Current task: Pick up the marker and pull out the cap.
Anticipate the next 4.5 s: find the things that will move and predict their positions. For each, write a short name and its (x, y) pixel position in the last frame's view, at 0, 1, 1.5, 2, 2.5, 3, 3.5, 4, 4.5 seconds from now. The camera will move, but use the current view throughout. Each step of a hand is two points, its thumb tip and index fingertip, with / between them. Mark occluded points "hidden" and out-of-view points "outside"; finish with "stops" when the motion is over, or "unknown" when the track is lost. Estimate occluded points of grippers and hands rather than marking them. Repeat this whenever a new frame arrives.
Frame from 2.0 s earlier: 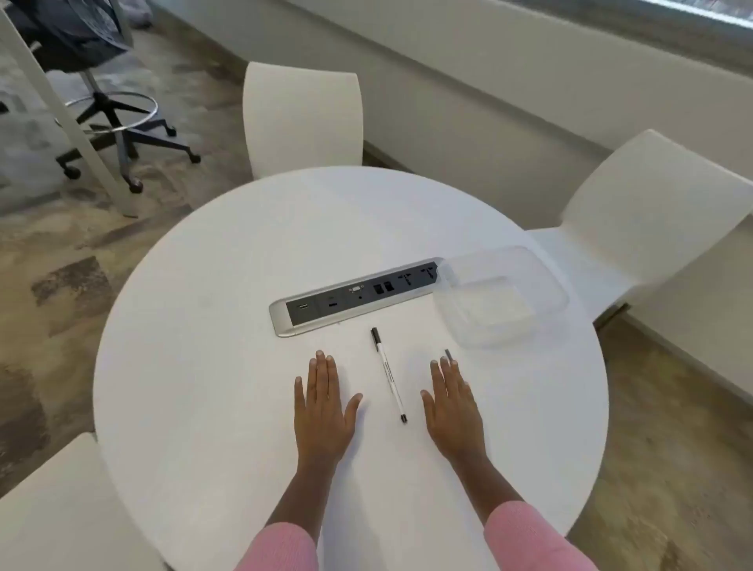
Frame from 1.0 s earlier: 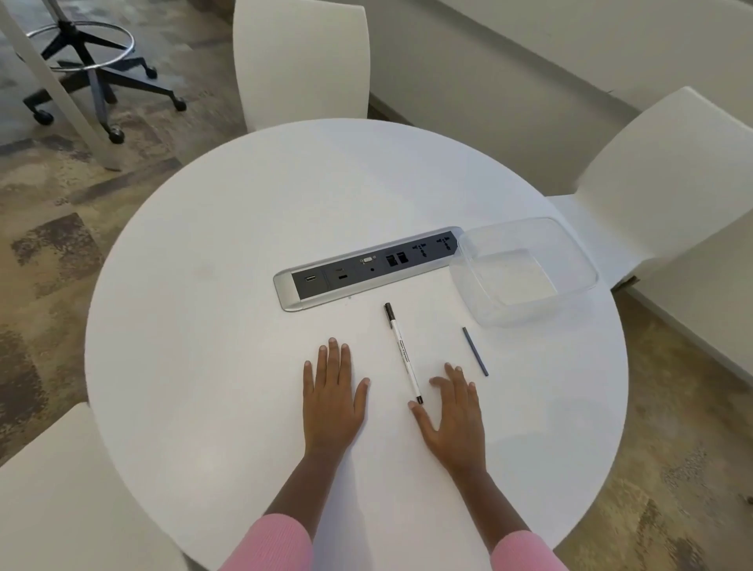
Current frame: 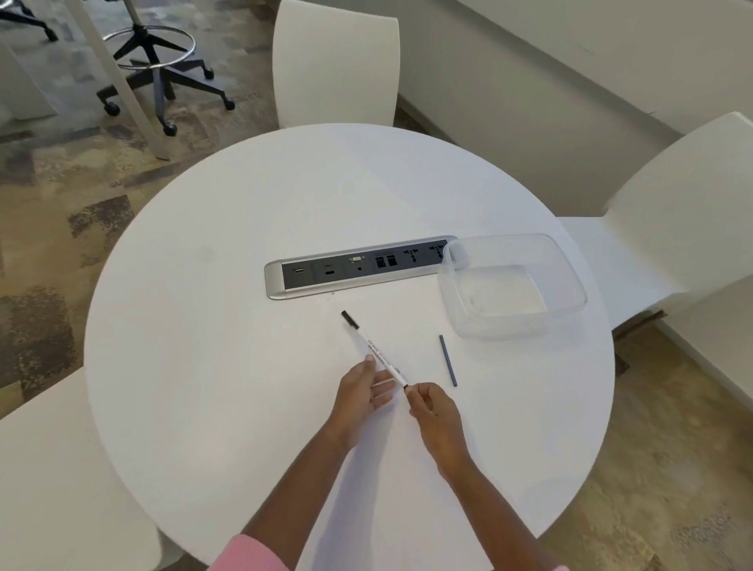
white marker with black cap: (375, 350) (366, 360) (356, 345) (365, 336) (360, 328) (357, 321) (364, 319) (358, 308) (357, 310)
left hand: (374, 359)/(388, 365) (400, 368)/(406, 360) (383, 356)/(388, 348) (392, 353)/(398, 350) (386, 334)/(390, 333) (384, 318)/(379, 315) (386, 318)/(382, 314) (383, 306)/(378, 302) (384, 307)/(378, 305)
right hand: (408, 391)/(406, 403) (426, 361)/(434, 393) (411, 368)/(404, 397) (410, 391)/(407, 397) (419, 354)/(422, 364) (425, 335)/(431, 336) (425, 321)/(448, 357) (425, 311)/(432, 347) (424, 311)/(439, 335)

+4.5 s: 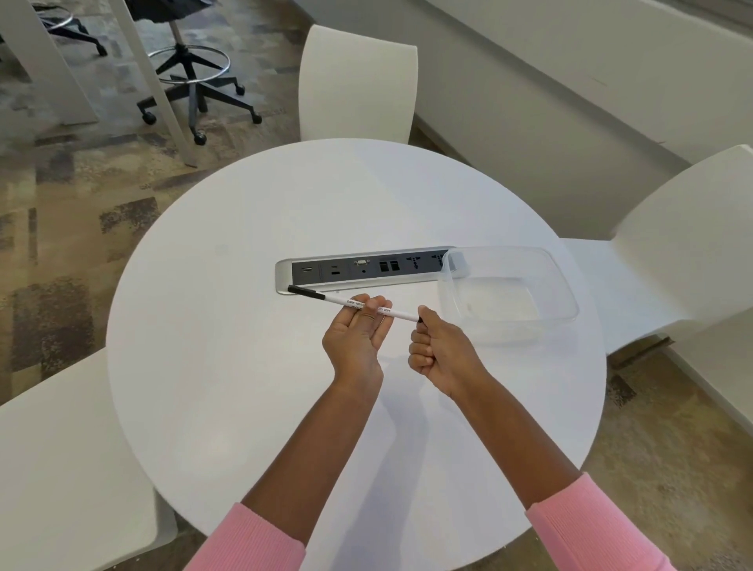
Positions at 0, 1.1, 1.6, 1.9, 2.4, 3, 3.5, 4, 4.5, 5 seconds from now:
right hand: (416, 307)/(428, 328) (419, 298)/(424, 328) (424, 314)/(426, 331) (436, 302)/(428, 350) (423, 313)/(429, 343) (427, 316)/(415, 332) (422, 325)/(412, 322) (418, 327)/(408, 332) (418, 327)/(410, 330) (418, 327)/(414, 333)

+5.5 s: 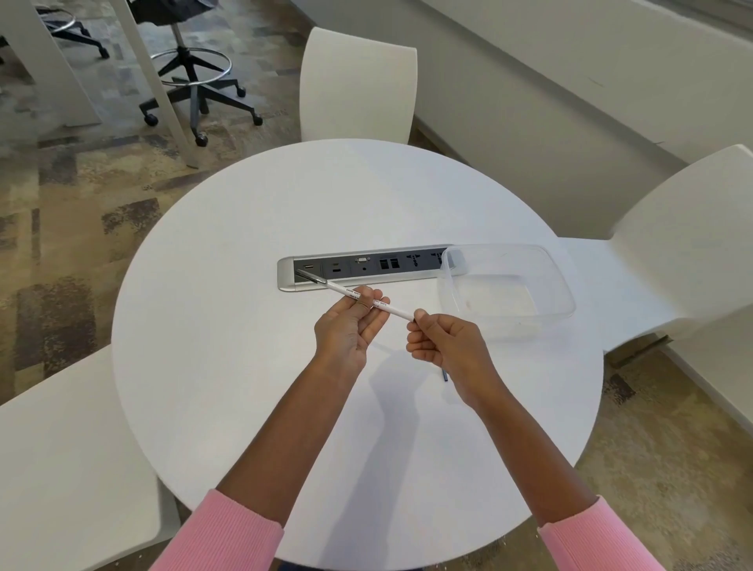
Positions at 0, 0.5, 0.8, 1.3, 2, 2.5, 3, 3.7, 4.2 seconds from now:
left hand: (374, 292)/(374, 292) (374, 296)/(376, 297) (372, 295)/(373, 296) (377, 297)/(378, 301) (391, 293)/(403, 287) (390, 298)/(392, 298) (392, 298)/(394, 298) (388, 301)/(391, 301) (388, 300)/(390, 302)
right hand: (414, 311)/(407, 329) (418, 326)/(414, 322) (418, 310)/(409, 325) (413, 330)/(409, 339) (405, 326)/(407, 335) (402, 322)/(407, 332) (411, 305)/(402, 324) (403, 324)/(394, 336) (401, 321)/(399, 336)

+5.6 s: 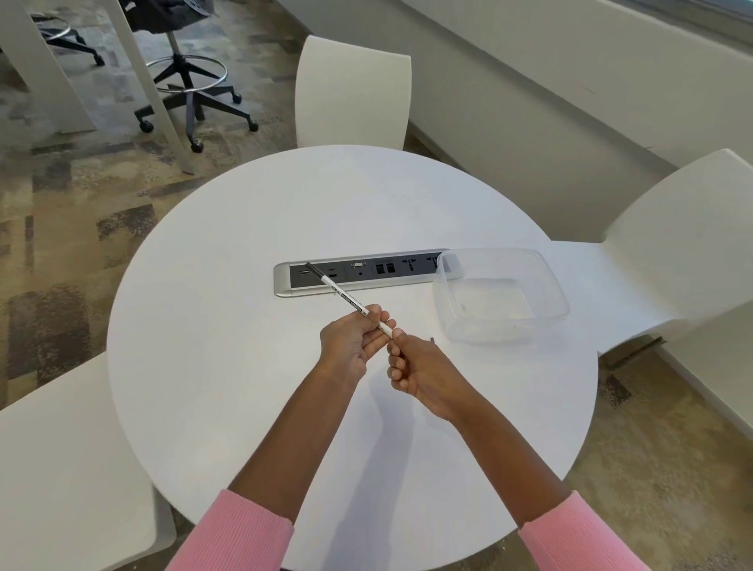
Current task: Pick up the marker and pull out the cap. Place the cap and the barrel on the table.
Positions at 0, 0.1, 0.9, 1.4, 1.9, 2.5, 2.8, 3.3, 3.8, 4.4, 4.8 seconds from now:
white marker with black cap: (351, 300) (350, 300) (323, 307) (335, 320) (342, 326) (347, 335) (390, 350) (393, 334) (394, 332) (400, 337) (421, 338)
short black end cap: hidden hidden (421, 350) (418, 360) (412, 365) (411, 363) hidden hidden hidden hidden hidden
left hand: (379, 312)/(382, 312) (381, 312)/(383, 312) (351, 312)/(352, 314) (358, 328)/(359, 332) (366, 337)/(367, 341) (371, 347)/(373, 352) (392, 356)/(398, 372) (334, 352)/(370, 366) (330, 348)/(366, 362) (360, 385)/(345, 345) (355, 363)/(349, 347)
right hand: (392, 327)/(394, 353) (393, 328)/(392, 355) (429, 360)/(423, 368) (426, 369)/(426, 376) (421, 373)/(423, 374) (416, 368)/(412, 368) (394, 345)/(378, 359) (387, 345)/(382, 350) (389, 345)/(385, 347) (395, 349)/(391, 352) (412, 345)/(403, 350)

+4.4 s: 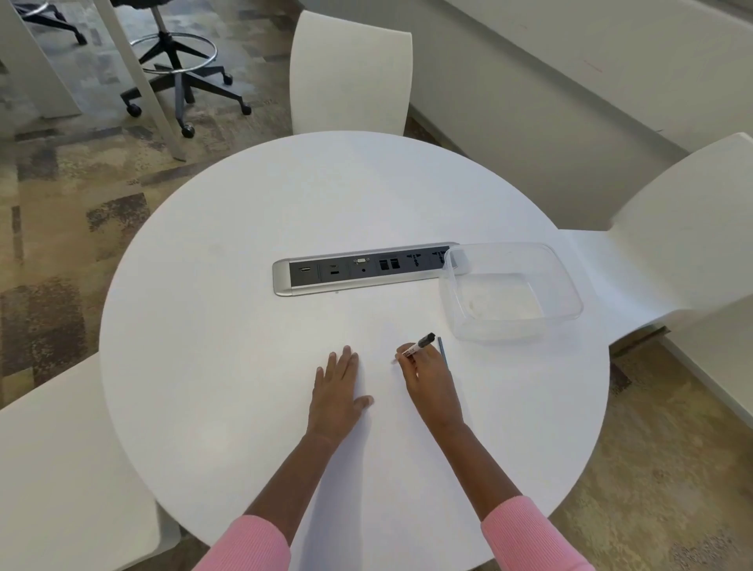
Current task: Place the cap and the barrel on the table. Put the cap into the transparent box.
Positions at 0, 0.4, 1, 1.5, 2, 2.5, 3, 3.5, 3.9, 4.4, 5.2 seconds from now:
white marker with black cap: (413, 350) (437, 351) (438, 351) (418, 354) (436, 329) (409, 329) (396, 358) stops
black ink cartridge: hidden hidden hidden (388, 366) (358, 380) (358, 380) (358, 380) (358, 380) (349, 384) (403, 340) (493, 301)
left hand: (366, 388)/(349, 346) (361, 366)/(353, 348) (347, 372)/(335, 340) (346, 376)/(335, 343) (361, 384)/(354, 348) (346, 379)/(337, 348) (334, 381)/(328, 350) (340, 378)/(329, 356) (334, 383)/(326, 358) (347, 369)/(328, 354) (384, 352)/(356, 348)
right hand: (403, 352)/(399, 354) (421, 348)/(412, 354) (420, 354)/(408, 352) (405, 357)/(398, 359) (414, 335)/(403, 344) (407, 351)/(413, 350) (395, 372)/(405, 366) (390, 368)/(391, 358) (374, 382)/(370, 381) (420, 343)/(420, 342) (511, 293)/(509, 297)

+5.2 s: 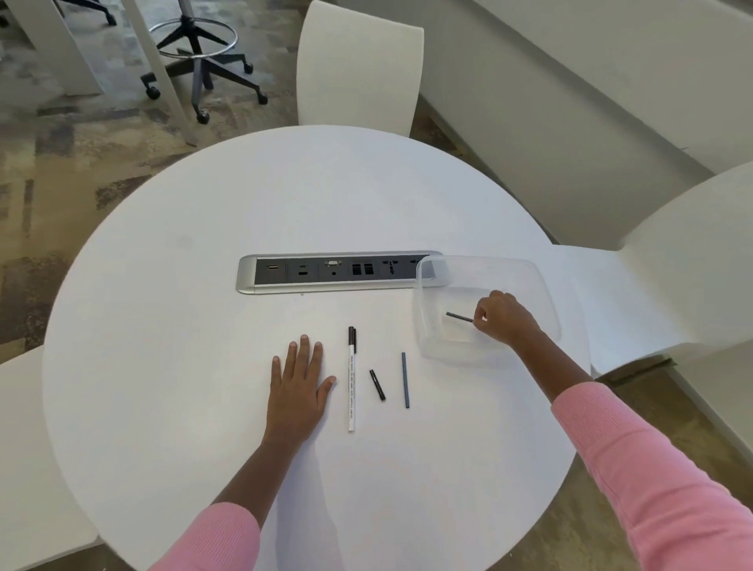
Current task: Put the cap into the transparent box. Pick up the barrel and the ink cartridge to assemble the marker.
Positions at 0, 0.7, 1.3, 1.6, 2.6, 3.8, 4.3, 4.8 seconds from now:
white marker with black cap: (352, 379) (352, 379) (352, 379) (352, 379) (350, 370) (305, 346) stops
blue ink cartridge: (405, 380) (405, 380) (405, 380) (402, 365) (404, 389) (371, 361) stops
left hand: (334, 364)/(315, 355) (331, 370)/(316, 346) (325, 376)/(316, 341) (324, 379)/(317, 344) (357, 370)/(341, 367) (316, 339)/(320, 348) stops
right hand: (486, 312)/(485, 316) (479, 305)/(480, 309) (414, 360)/(414, 365) (403, 375)/(409, 378) (407, 405)/(406, 395) (377, 361)/(376, 361) (377, 363)/(373, 363) (373, 364)/(364, 354)

